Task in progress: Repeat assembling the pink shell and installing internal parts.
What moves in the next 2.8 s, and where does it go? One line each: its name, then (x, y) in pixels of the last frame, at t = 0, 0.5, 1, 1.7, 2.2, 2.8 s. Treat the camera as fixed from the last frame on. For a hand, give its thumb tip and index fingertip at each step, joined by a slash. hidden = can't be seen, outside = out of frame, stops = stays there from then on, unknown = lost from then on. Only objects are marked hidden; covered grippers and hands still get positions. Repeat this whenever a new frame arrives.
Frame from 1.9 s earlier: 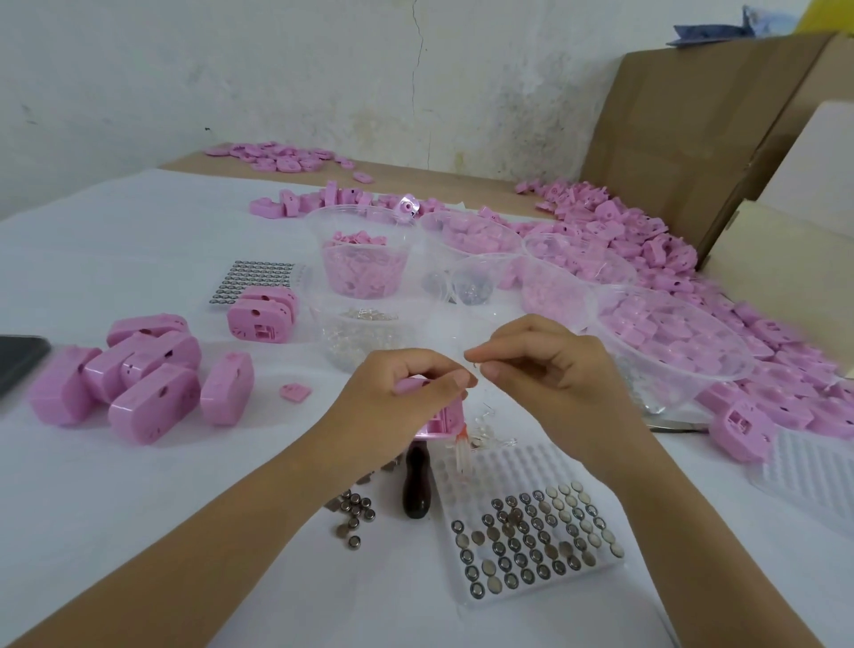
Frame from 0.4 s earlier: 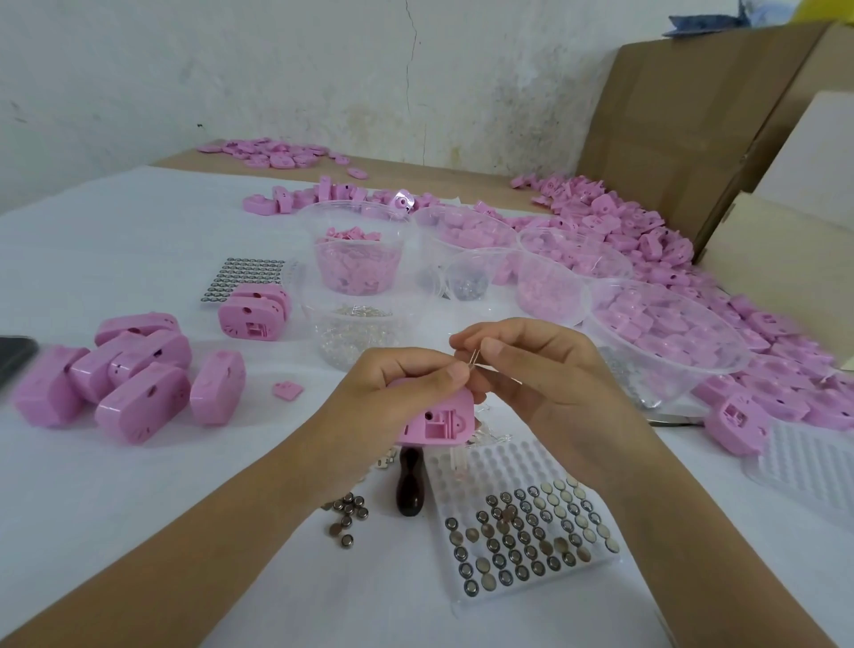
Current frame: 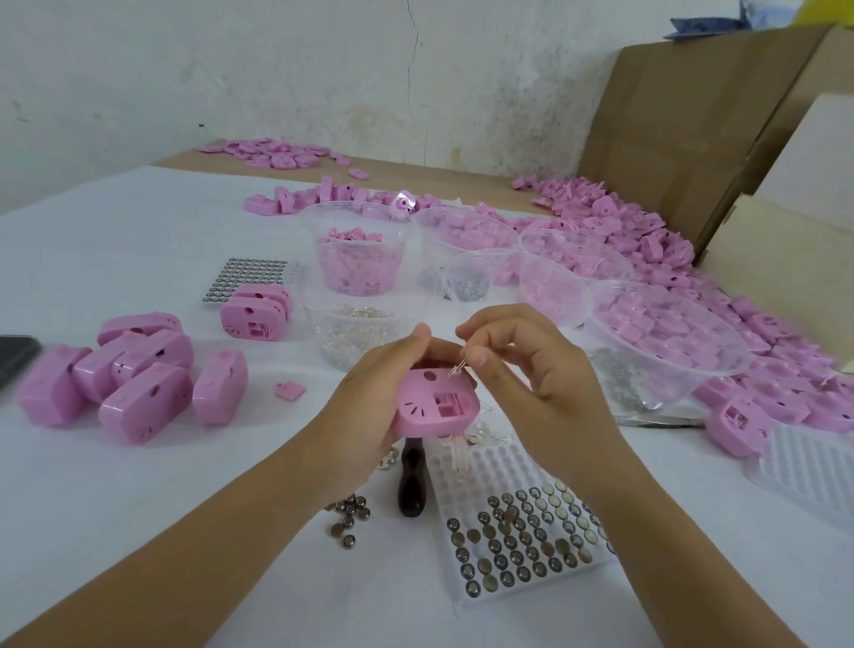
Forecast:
pink plastic shell: (438, 402) (429, 401) (402, 353) (406, 330) (430, 340) (439, 353)
awl with dark wooden handle: (412, 470) (412, 470) (412, 470) (570, 338) (575, 395) (545, 379)
left hand: (433, 332)/(480, 361) (428, 337)/(464, 358) (430, 351)/(442, 298) (435, 341)/(420, 288) (463, 364)/(461, 300) (466, 373)/(476, 324)
right hand: (462, 348)/(459, 365) (438, 379)/(425, 380) (422, 463)/(375, 444) (543, 321)/(562, 294) (508, 329)/(498, 318) (480, 342)/(450, 344)

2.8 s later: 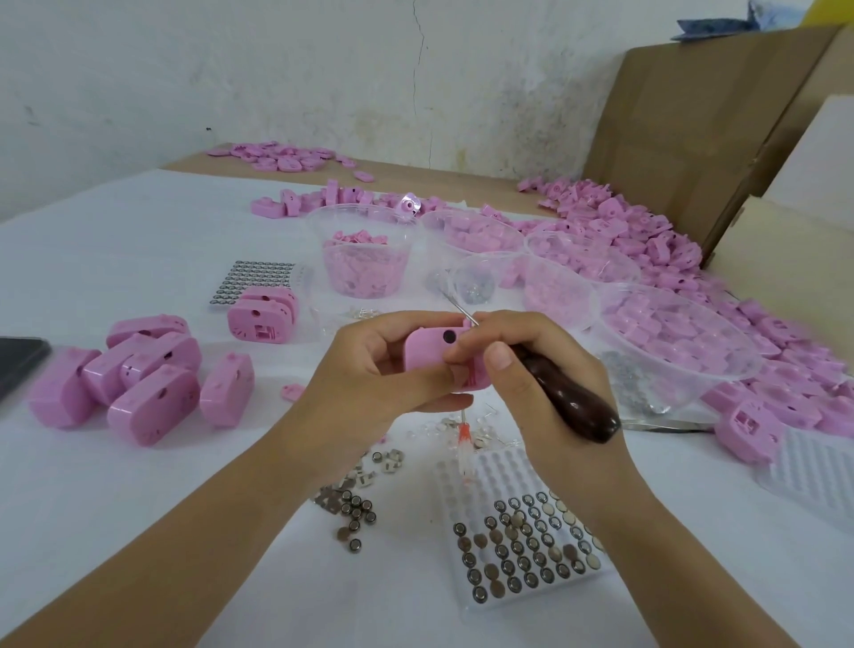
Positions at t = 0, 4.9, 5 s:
awl with dark wooden handle: (554, 383) hidden (624, 459)
left hand: (473, 377)/(483, 328) (457, 368)/(467, 323) (452, 368)/(466, 322)

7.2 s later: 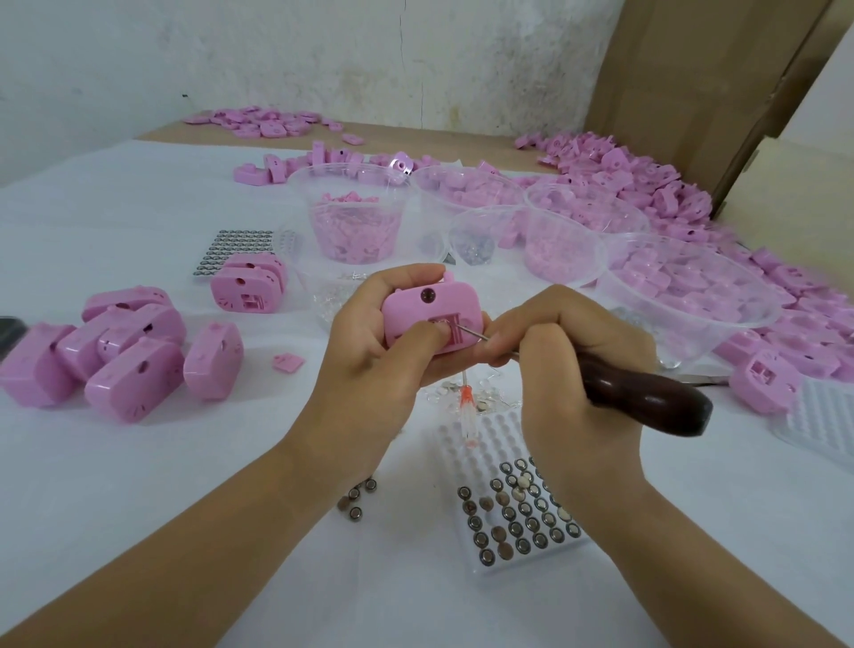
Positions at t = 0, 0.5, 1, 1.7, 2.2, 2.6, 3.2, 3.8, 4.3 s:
pink plastic shell: (432, 317) (435, 313) (443, 319) (446, 331) (450, 357) (426, 430) (411, 449) stops
awl with dark wooden handle: hidden (673, 376) (570, 346) (581, 339) (582, 327) (611, 376) (566, 402) stops
left hand: (457, 325)/(455, 275) (455, 332)/(456, 276) (448, 302)/(475, 289) (454, 319)/(467, 313) (469, 395)/(465, 349) (428, 470)/(434, 437) (416, 491)/(419, 453) (409, 494)/(413, 464) (412, 495)/(416, 461)

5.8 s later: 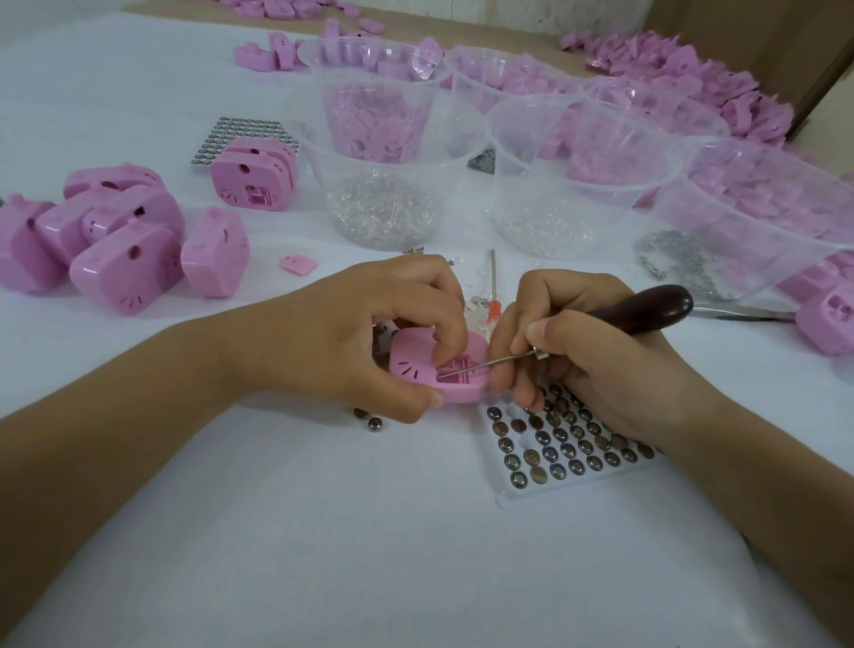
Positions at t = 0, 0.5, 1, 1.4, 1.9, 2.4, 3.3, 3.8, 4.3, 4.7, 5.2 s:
awl with dark wooden handle: (619, 318) (621, 324) (626, 378) (635, 373) (631, 376) (631, 377) (629, 381) (628, 386) (623, 389) (633, 377) (630, 372)
left hand: (433, 411)/(448, 383) (421, 409)/(444, 376) (438, 417)/(445, 370) (456, 425)/(441, 373) (456, 412)/(438, 370) (460, 412)/(436, 370) (458, 413)/(436, 374) (458, 418)/(437, 374) (458, 412)/(437, 370) (463, 405)/(442, 369) (464, 407)/(439, 369)
right hand: (516, 338)/(524, 359) (521, 340)/(531, 355) (496, 371)/(523, 376) (493, 370)/(532, 367) (488, 374)/(529, 380) (488, 372)/(527, 375) (476, 375)/(523, 381) (476, 367)/(530, 380) (479, 357)/(530, 379) (486, 355)/(528, 368) (485, 357)/(528, 368)

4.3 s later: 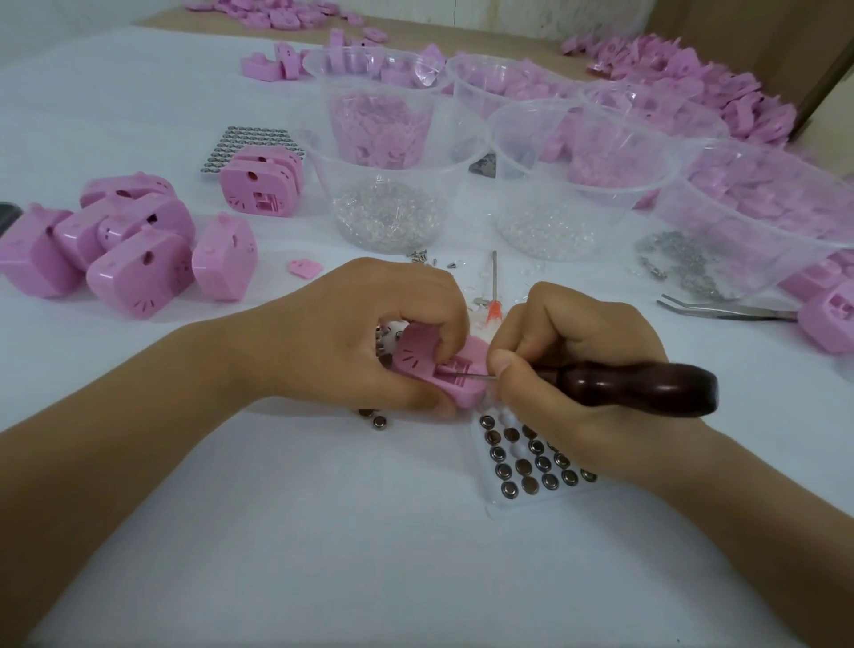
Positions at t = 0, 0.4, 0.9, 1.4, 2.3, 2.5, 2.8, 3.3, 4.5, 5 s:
pink plastic shell: (443, 365) (443, 364) (443, 364) (443, 364) (440, 366) (418, 311) (386, 251) (370, 232) (378, 255) (373, 260)
awl with dark wooden handle: (621, 386) (629, 375) (627, 369) (634, 376) (624, 369) (736, 262) (560, 263) (485, 311) (575, 234) (561, 249)
left hand: (460, 411)/(439, 370) (465, 404)/(444, 369) (466, 405)/(442, 368) (462, 412)/(442, 368) (461, 403)/(441, 367) (447, 353)/(426, 307) (431, 284)/(401, 214) (415, 255)/(376, 172) (452, 256)/(443, 200) (439, 251)/(439, 202)
right hand: (480, 356)/(530, 377) (487, 355)/(527, 366) (486, 356)/(527, 366) (491, 354)/(532, 368) (487, 364)/(528, 380) (565, 235)/(599, 262) (469, 292)/(502, 288) (413, 346)/(429, 320) (448, 250)/(505, 226) (435, 261)/(481, 236)

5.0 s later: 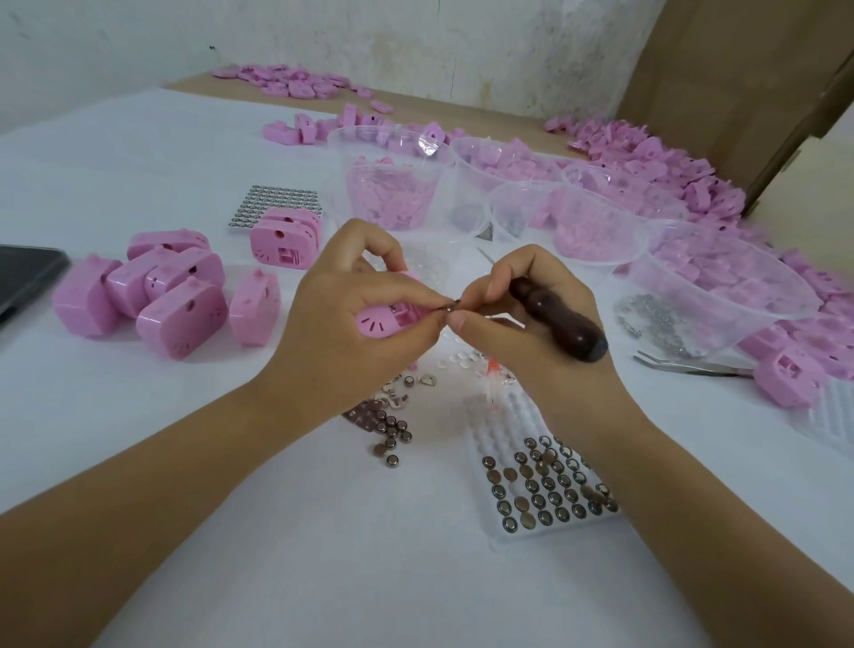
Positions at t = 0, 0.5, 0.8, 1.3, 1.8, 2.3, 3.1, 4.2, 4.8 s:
pink plastic shell: (394, 315) (397, 309) (416, 304) (428, 314) (427, 317) (415, 311) (383, 280) (397, 289) (408, 313)
awl with dark wooden handle: (552, 314) (546, 342) (568, 346) (571, 343) (552, 335) (576, 316) (474, 363) (521, 320) (553, 310)
tiny metal part: hidden hidden hidden hidden hidden hidden hidden (459, 321) (455, 295)
left hand: (450, 309)/(452, 271) (454, 313)/(441, 274) (443, 325)/(444, 243) (479, 342)/(439, 267) (471, 353)/(437, 273) (475, 341)/(435, 268) (412, 270)/(430, 239) (425, 284)/(436, 251) (458, 297)/(463, 289)
right hand: (447, 319)/(487, 301) (463, 310)/(487, 297) (474, 299)/(500, 288) (467, 307)/(508, 290) (453, 316)/(486, 296) (492, 292)/(515, 287) (408, 360)/(430, 348) (461, 332)/(473, 311) (458, 304)/(492, 295)

